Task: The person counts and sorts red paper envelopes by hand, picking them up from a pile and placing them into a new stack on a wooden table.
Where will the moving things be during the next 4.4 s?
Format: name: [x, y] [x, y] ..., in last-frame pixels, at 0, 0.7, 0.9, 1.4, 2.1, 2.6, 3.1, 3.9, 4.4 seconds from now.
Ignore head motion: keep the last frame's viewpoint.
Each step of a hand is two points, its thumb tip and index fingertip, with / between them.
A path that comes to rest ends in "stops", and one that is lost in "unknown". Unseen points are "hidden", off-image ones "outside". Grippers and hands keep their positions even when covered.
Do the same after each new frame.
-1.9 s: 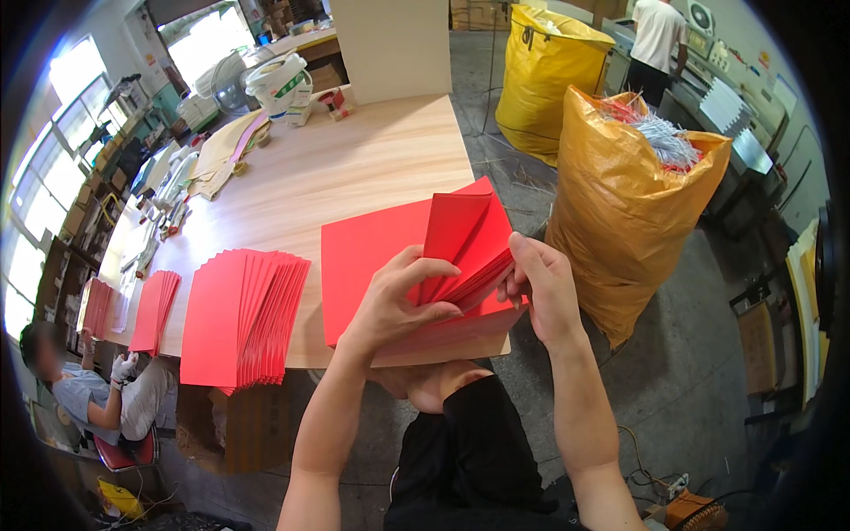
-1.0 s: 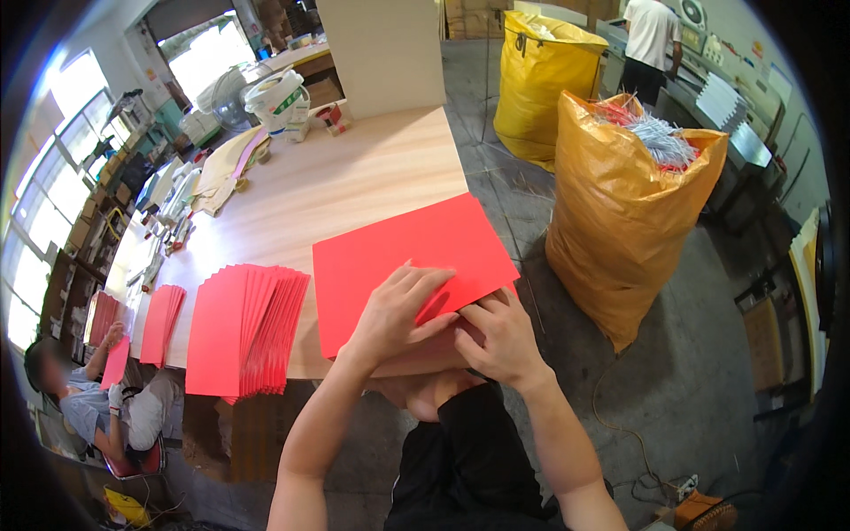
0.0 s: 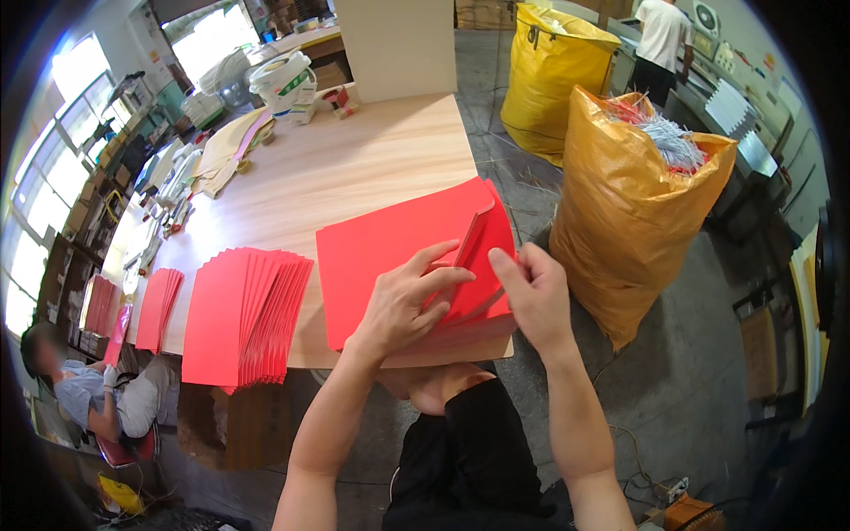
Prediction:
left hand: [453, 298]/[468, 276] [467, 317]/[465, 274] [461, 300]/[475, 265] [468, 317]/[469, 271] [465, 320]/[481, 277] [465, 304]/[469, 250] [456, 292]/[460, 237] [470, 319]/[472, 275] [458, 293]/[479, 263]
right hand: [502, 253]/[517, 285] [517, 238]/[525, 280] [511, 243]/[511, 280] [516, 242]/[514, 273] [478, 332]/[471, 302] [481, 324]/[472, 294] [512, 276]/[535, 296] [514, 249]/[517, 277] [515, 248]/[517, 282]

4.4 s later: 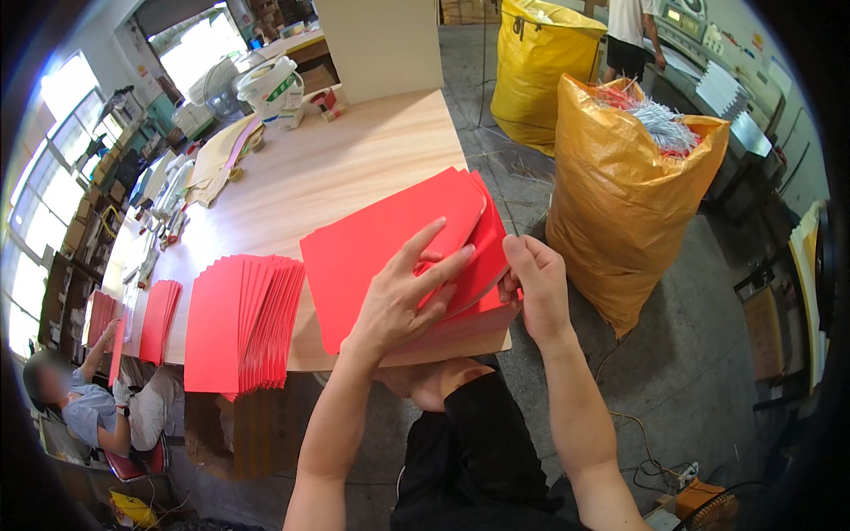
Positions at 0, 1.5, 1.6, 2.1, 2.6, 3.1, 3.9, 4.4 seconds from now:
left hand: [450, 288]/[469, 256] [461, 316]/[478, 269] [459, 310]/[474, 255] [464, 299]/[469, 247] [449, 282]/[473, 248] [466, 306]/[471, 265] [455, 285]/[470, 262] [465, 310]/[469, 266]
right hand: [504, 240]/[508, 273] [482, 318]/[468, 288] [484, 319]/[470, 288] [524, 286]/[529, 286] [494, 256]/[507, 277] [505, 243]/[506, 271] [499, 245]/[498, 273] [508, 242]/[509, 275]

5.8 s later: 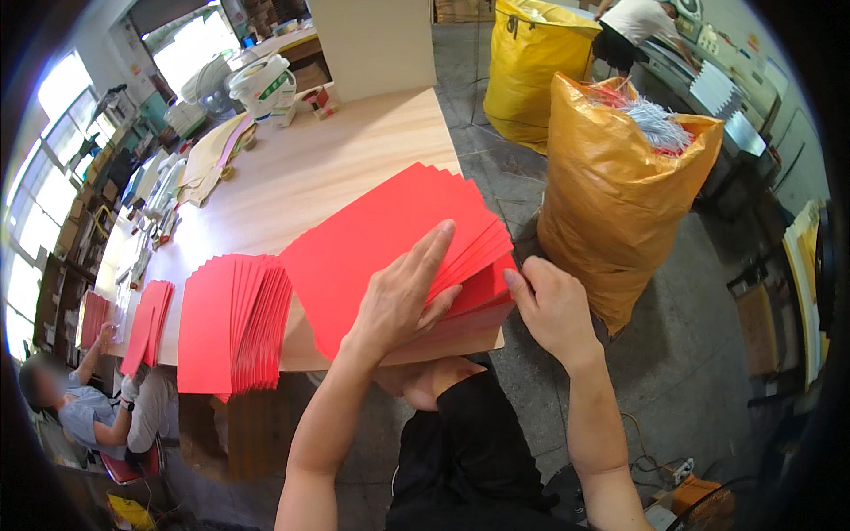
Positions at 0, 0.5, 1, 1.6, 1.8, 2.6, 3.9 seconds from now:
left hand: [455, 289]/[452, 227] [447, 282]/[464, 264] [464, 315]/[463, 267] [463, 314]/[468, 263] [461, 316]/[469, 265] [456, 309]/[467, 260] [448, 285]/[469, 266]
right hand: [498, 280]/[529, 287] [497, 244]/[504, 273] [497, 242]/[508, 276] [512, 256]/[513, 281] [513, 255]/[512, 278] [515, 261]/[513, 283] [498, 248]/[504, 279]

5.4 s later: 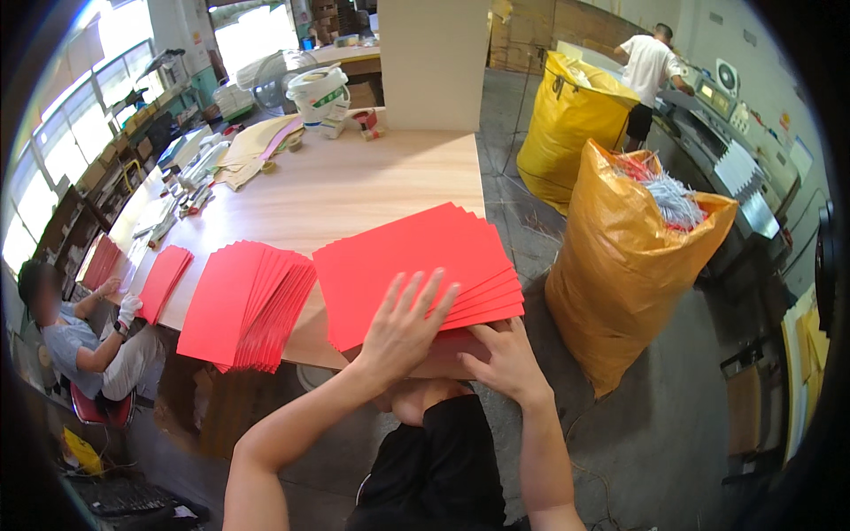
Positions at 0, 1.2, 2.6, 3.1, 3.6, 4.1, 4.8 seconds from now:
batch of red paper envelopes: [412, 267] [282, 302] [232, 301] stops
left hand: [430, 323]/[453, 283] [256, 370]/[262, 353] [209, 351]/[217, 352] [450, 306]/[453, 296] [441, 307]/[446, 298] [448, 344]/[448, 306] [427, 312]/[449, 297]
right hand: [462, 357]/[461, 318] [467, 342]/[473, 309] [479, 339]/[481, 311] [530, 315]/[541, 334] [509, 301]/[525, 323] [514, 280]/[517, 310] [498, 274]/[504, 308]

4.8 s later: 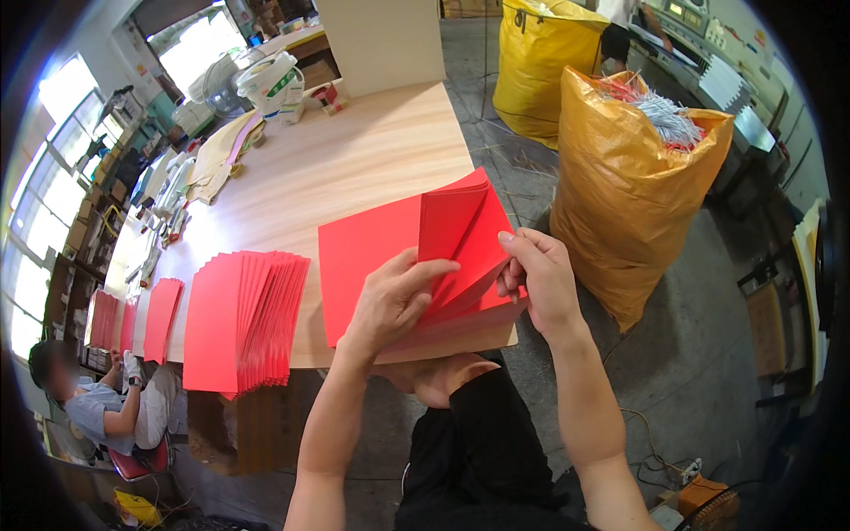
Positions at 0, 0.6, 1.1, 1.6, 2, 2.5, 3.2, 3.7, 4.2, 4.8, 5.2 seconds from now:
left hand: [430, 286]/[450, 265] [454, 310]/[444, 272] [457, 307]/[456, 263] [460, 297]/[459, 261] [442, 284]/[466, 257] [463, 312]/[463, 264] [438, 283]/[460, 258] [460, 310]/[456, 270] [459, 312]/[471, 267] [466, 297]/[462, 251] [451, 281]/[470, 244]
right hand: [502, 229]/[516, 267] [532, 256]/[543, 276] [475, 325]/[464, 290] [536, 280]/[547, 289] [489, 251]/[508, 270] [509, 236]/[512, 266] [494, 238]/[511, 271] [511, 234]/[513, 269] [482, 323]/[468, 293] [516, 290]/[519, 277] [495, 258]/[521, 278]

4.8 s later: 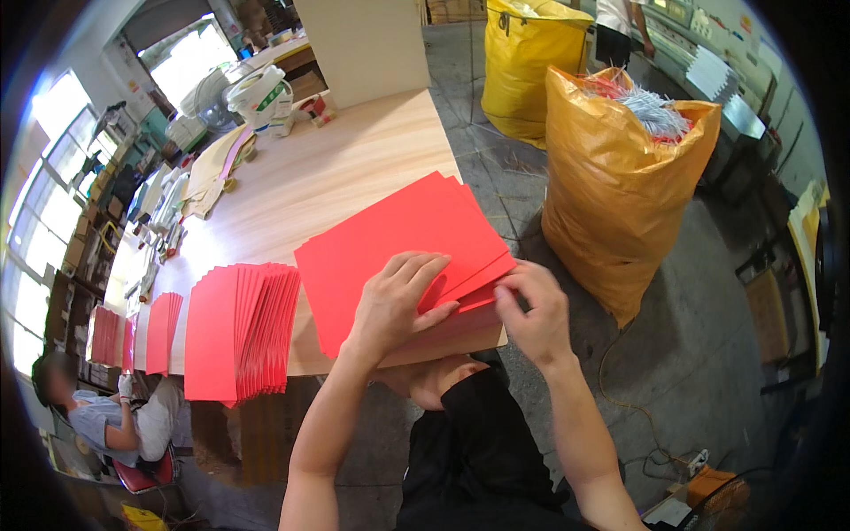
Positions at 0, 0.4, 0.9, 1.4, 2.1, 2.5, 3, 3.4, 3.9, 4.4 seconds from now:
left hand: [452, 300]/[446, 256] [436, 285]/[452, 248] [455, 315]/[454, 272] [448, 304]/[453, 268] [451, 314]/[448, 273] [451, 310]/[446, 270] [446, 306]/[454, 257] [453, 299]/[450, 256] [438, 285]/[463, 263] [455, 310]/[456, 271]
right hand: [500, 291]/[503, 278] [477, 261]/[504, 280] [487, 239]/[500, 271] [498, 239]/[500, 275] [491, 241]/[500, 273] [505, 275]/[508, 269] [469, 321]/[456, 292] [510, 286]/[526, 290] [484, 254]/[498, 278] [490, 242]/[497, 276]

